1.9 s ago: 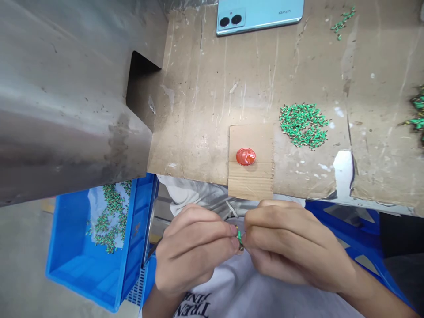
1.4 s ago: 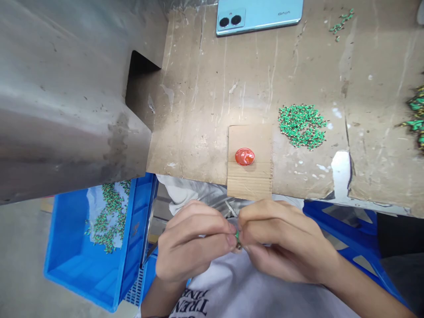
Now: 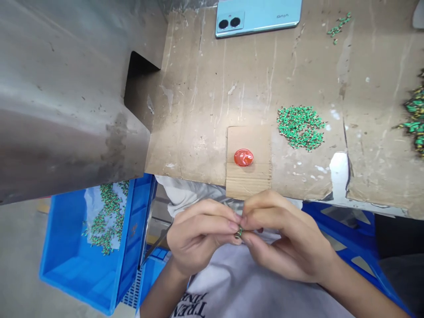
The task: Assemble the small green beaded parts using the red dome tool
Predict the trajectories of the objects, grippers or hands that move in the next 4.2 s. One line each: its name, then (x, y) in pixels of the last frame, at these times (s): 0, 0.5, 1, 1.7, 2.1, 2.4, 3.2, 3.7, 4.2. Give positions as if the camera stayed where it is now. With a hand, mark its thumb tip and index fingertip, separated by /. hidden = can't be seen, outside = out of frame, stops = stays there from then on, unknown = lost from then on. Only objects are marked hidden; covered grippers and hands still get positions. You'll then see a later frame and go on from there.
green and gold beaded part: (238, 232) (239, 222) (241, 222) (239, 217) (240, 222) (238, 220) (229, 204) (232, 206) (238, 204)
left hand: (246, 240)/(242, 230) (243, 229)/(241, 219) (235, 225)/(242, 220) (242, 224)/(241, 218) (248, 229)/(245, 223) (248, 224)/(240, 218) (228, 208)/(232, 200) (230, 206)/(235, 206) (237, 208)/(243, 207)
right hand: (245, 227)/(243, 236) (246, 223)/(238, 229) (246, 223)/(240, 230) (247, 219)/(244, 229) (245, 217)/(246, 230) (244, 219)/(246, 229) (320, 156)/(315, 156) (312, 148)/(307, 154) (307, 150)/(308, 154)

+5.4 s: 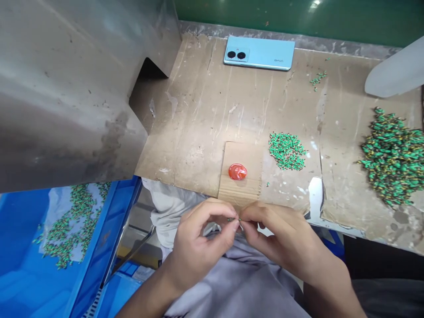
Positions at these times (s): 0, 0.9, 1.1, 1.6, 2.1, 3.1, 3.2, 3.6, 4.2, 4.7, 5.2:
green and gold beaded part: (236, 222) (226, 209) (226, 206) (223, 203) (223, 204) hidden hidden hidden (238, 217) (238, 220) (239, 222)
tiny green bead piece: (240, 226) (236, 211) (239, 206) (247, 174) (247, 174) (260, 174) (261, 174) (266, 172) hidden hidden hidden
left hand: (234, 222)/(237, 221) (234, 209)/(226, 211) (234, 208)/(229, 208) (229, 206)/(227, 205) (227, 206)/(227, 205) (232, 208)/(241, 210) (232, 209)/(241, 210) (234, 208)/(242, 209) (249, 226)/(243, 217) (249, 228)/(242, 220) (249, 228)/(241, 221)
right hand: (243, 221)/(240, 229) (238, 210)/(238, 219) (244, 201)/(245, 207) (251, 173)/(252, 177) (250, 174)/(252, 178) (265, 175)/(265, 176) (265, 175)/(266, 176) (271, 174)/(272, 176) (248, 215)/(244, 223) (246, 217)/(242, 226) (244, 217)/(240, 226)

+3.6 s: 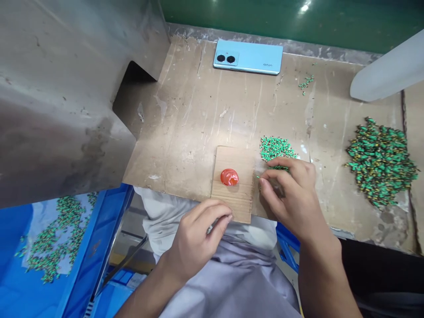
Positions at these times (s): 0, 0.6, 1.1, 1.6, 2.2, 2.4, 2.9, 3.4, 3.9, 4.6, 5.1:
green and gold beaded part: hidden (228, 228) (228, 231) (230, 232) (227, 235) (228, 236) (227, 239) (219, 240) (222, 249) (219, 255) (218, 257)
left hand: (226, 215)/(234, 217) (239, 236)/(233, 228) (240, 239)/(233, 230) (240, 238)/(232, 231) (238, 243)/(228, 236) (237, 243)/(227, 236) (238, 250)/(224, 239) (232, 259)/(214, 238) (238, 271)/(215, 251) (230, 258)/(215, 257) (230, 265)/(212, 259)
right hand: (263, 179)/(264, 181) (238, 225)/(234, 234) (237, 226)/(233, 237) (235, 227)/(231, 237) (237, 236)/(228, 239) (237, 237)/(228, 242) (230, 246)/(228, 246) (223, 243)/(226, 247) (229, 253)/(223, 256) (228, 254)/(222, 275) (225, 257)/(220, 278)

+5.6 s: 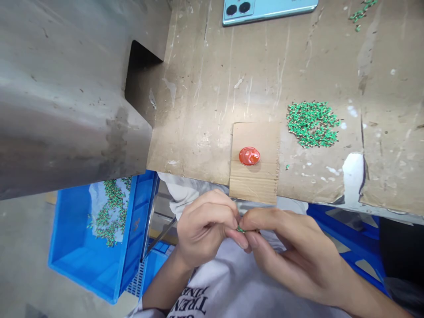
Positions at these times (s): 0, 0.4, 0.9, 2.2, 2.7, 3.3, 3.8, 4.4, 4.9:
green and gold beaded part: (240, 231) (244, 234) (240, 242) (249, 248) (246, 240) (247, 238) (249, 240) (252, 237) (258, 232)
left hand: (254, 241)/(237, 234) (264, 254)/(234, 239) (258, 261)/(215, 231) (265, 269)/(232, 268) (254, 244)/(221, 257) (267, 256)/(231, 245) (259, 252)/(240, 254) (247, 237)/(251, 265) (268, 246)/(251, 255)
right hand: (249, 230)/(242, 246) (250, 237)/(246, 243) (246, 246)/(244, 247) (268, 251)/(253, 261) (258, 235)/(246, 248) (256, 240)/(247, 243) (253, 239)/(249, 246) (265, 242)/(250, 252) (262, 234)/(255, 247)

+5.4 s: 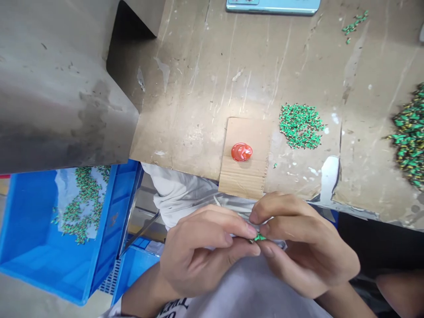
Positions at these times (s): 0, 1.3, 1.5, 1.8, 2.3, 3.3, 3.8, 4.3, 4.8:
green and gold beaded part: (259, 238) (247, 229) (243, 228) (243, 234) (238, 237) (239, 244) (243, 253) (247, 221) (242, 226)
left hand: (261, 253)/(241, 254) (246, 231)/(232, 234) (232, 226)/(219, 253) (226, 225)/(227, 256) (228, 233)/(209, 266) (223, 252)/(212, 272) unknown
right hand: (260, 238)/(260, 242) (255, 228)/(250, 242) (251, 227)/(244, 241) (250, 231)/(241, 241) (247, 235)/(240, 251) (245, 240)/(241, 249) (245, 251)/(234, 254) (246, 227)/(251, 225) (253, 233)/(253, 227)

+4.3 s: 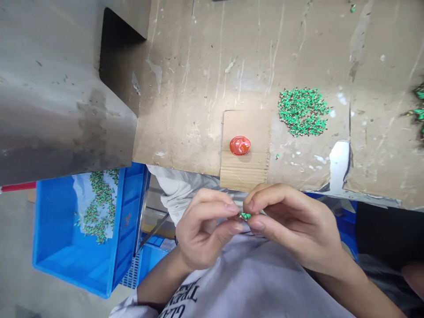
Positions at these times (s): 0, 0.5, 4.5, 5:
left hand: (245, 229)/(240, 209) (246, 230)/(230, 212) (13, 116)/outside outside
right hand: (244, 221)/(250, 219) (251, 227)/(251, 221) unknown

